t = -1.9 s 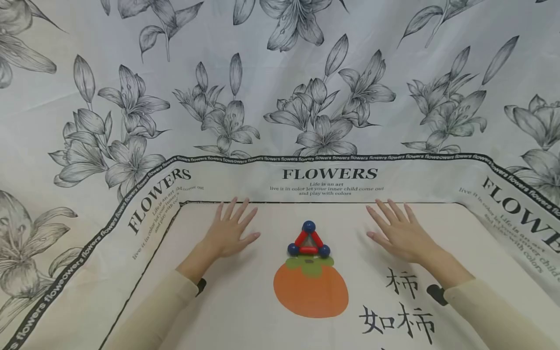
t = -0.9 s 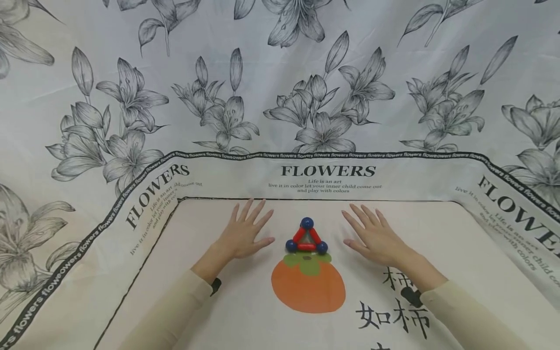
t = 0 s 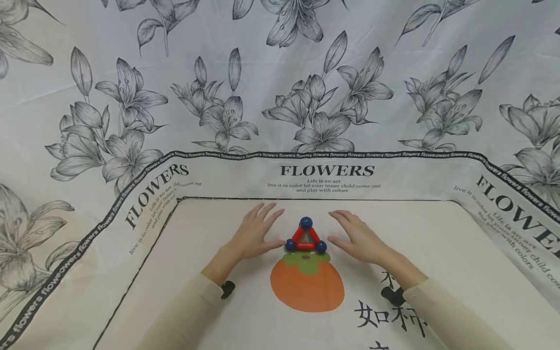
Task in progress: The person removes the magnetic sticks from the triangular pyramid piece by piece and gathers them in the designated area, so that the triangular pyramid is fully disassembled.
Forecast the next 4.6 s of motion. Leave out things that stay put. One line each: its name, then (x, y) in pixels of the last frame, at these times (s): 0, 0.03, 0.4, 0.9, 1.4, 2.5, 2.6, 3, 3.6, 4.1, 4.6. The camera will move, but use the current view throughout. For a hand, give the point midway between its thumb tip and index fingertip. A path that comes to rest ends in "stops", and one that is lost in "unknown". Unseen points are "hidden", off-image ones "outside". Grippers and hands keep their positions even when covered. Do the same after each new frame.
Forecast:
dark blue magnetic ball: (305, 223) (305, 223) (305, 223) (305, 223) (306, 223) (306, 222) (306, 222) (306, 222) (301, 220) (297, 217) (290, 216)
left hand: (293, 224) (294, 224) (296, 222) (306, 220) (316, 221) (317, 221) (317, 221) (316, 221) (311, 218) (308, 217) (301, 216)
right hand: (337, 224) (337, 224) (332, 228) (324, 233) (318, 235) (317, 235) (317, 235) (318, 235) (325, 236) (333, 238) (339, 242)

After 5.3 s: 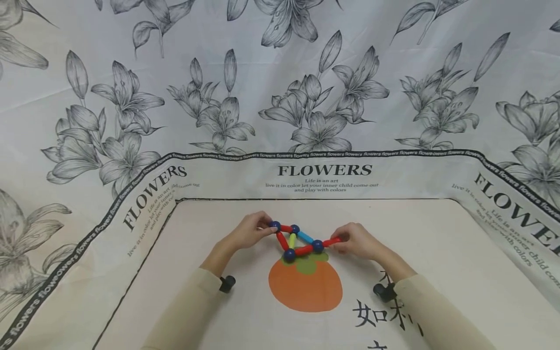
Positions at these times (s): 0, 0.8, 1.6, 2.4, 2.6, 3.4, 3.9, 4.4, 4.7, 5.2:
magnetic stick-and-ball structure: (299, 242) (300, 248) (300, 249) (300, 250) (299, 250) (299, 253) stops
dark blue magnetic ball: (275, 227) (270, 245) (271, 249) stops
red magnetic stick: (285, 228) (284, 240) (284, 243) (284, 243) (285, 243) (282, 244) stops
red magnetic stick: (282, 240) (283, 252) (285, 256) stops
dark blue magnetic ball: (289, 256) (296, 262) stops
left hand: (284, 227) (280, 246) (281, 249) stops
right hand: (339, 245) (344, 249) (344, 251) (317, 236) (309, 234) (291, 238) (290, 245) stops

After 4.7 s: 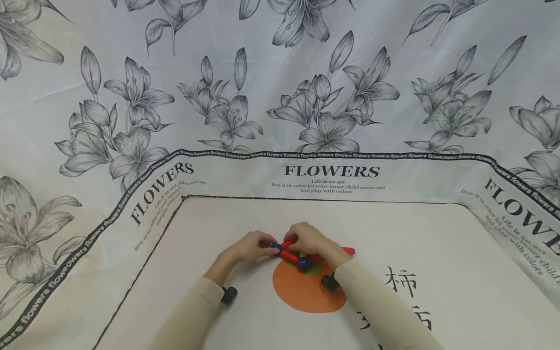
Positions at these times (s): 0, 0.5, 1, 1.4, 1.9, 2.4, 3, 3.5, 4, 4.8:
magnetic stick-and-ball structure: (304, 256) (305, 256) (306, 256) (306, 256) (304, 251) (304, 250) (313, 245) (315, 243) (318, 242) (321, 244)
dark blue magnetic ball: (277, 248) (276, 250) (276, 252) (275, 253) (275, 253) (275, 253) (275, 254) (274, 251) (272, 235) (286, 219)
left hand: (287, 249) (287, 251) (286, 253) (286, 254) (286, 254) (286, 254) (286, 255) (285, 252) (284, 237) (298, 220)
right hand: (294, 245) (292, 244) (292, 244) (296, 241) (307, 243) (299, 256) (294, 260) (295, 261) (297, 260) (302, 262)

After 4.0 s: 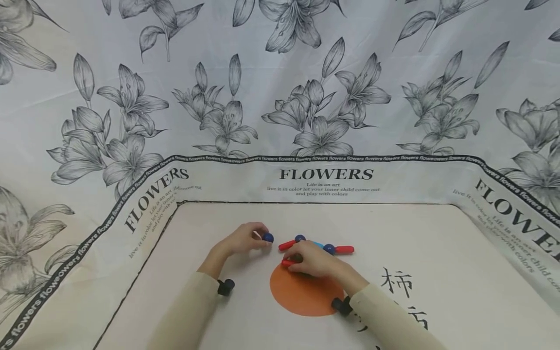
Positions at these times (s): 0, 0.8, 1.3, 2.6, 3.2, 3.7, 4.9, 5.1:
magnetic stick-and-ball structure: (314, 245) (317, 247) (313, 249) (307, 254) stops
dark blue magnetic ball: (269, 238) (282, 222) stops
red magnetic stick: (287, 245) (287, 245) (287, 245) (289, 245) (290, 243) (289, 244) (272, 239) (261, 236)
left hand: (280, 240) (294, 224) (289, 223) (294, 249) (295, 248) (295, 248) (279, 243) (270, 239)
right hand: (293, 264) (299, 265) (304, 263) (308, 238) stops

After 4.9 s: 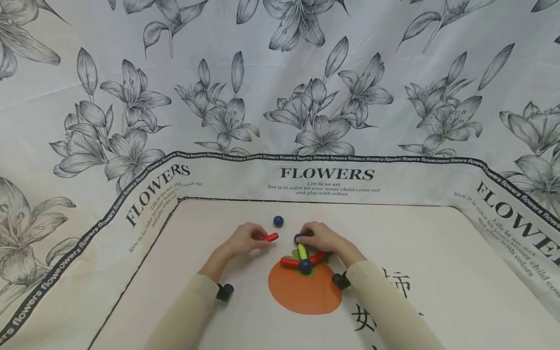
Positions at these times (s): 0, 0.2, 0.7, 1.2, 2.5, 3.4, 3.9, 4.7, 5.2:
red magnetic stick: (271, 237) (261, 234) (249, 231) stops
red magnetic stick: (290, 262) (290, 262) (290, 262) (290, 262) (290, 262) (291, 262) (291, 260) (258, 253) (242, 249)
left hand: (279, 242) (270, 237) (259, 233) (258, 236) (290, 258) (299, 264) (298, 263) (269, 257) (251, 250)
right hand: (306, 238) (307, 238) (307, 238) (307, 237) (317, 253) (309, 265) stops

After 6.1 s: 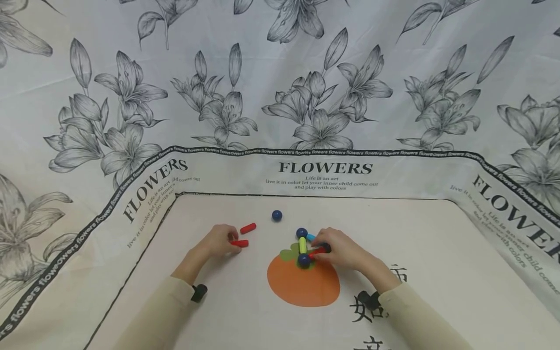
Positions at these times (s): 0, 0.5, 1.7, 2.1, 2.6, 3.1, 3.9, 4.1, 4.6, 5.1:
dark blue magnetic ball: (304, 261) (304, 261) (289, 254) (283, 250) (283, 250) (283, 250) (283, 251) (282, 253) (281, 254) (269, 246)
left hand: (250, 244) (279, 247) (301, 256) (294, 253) (294, 252) (294, 252) (294, 252) (295, 254) (294, 255) (281, 248)
right hand: (321, 253) (317, 258) (317, 261) (319, 261) (311, 251) (300, 241) (296, 248) (296, 247) (297, 247) (306, 240)

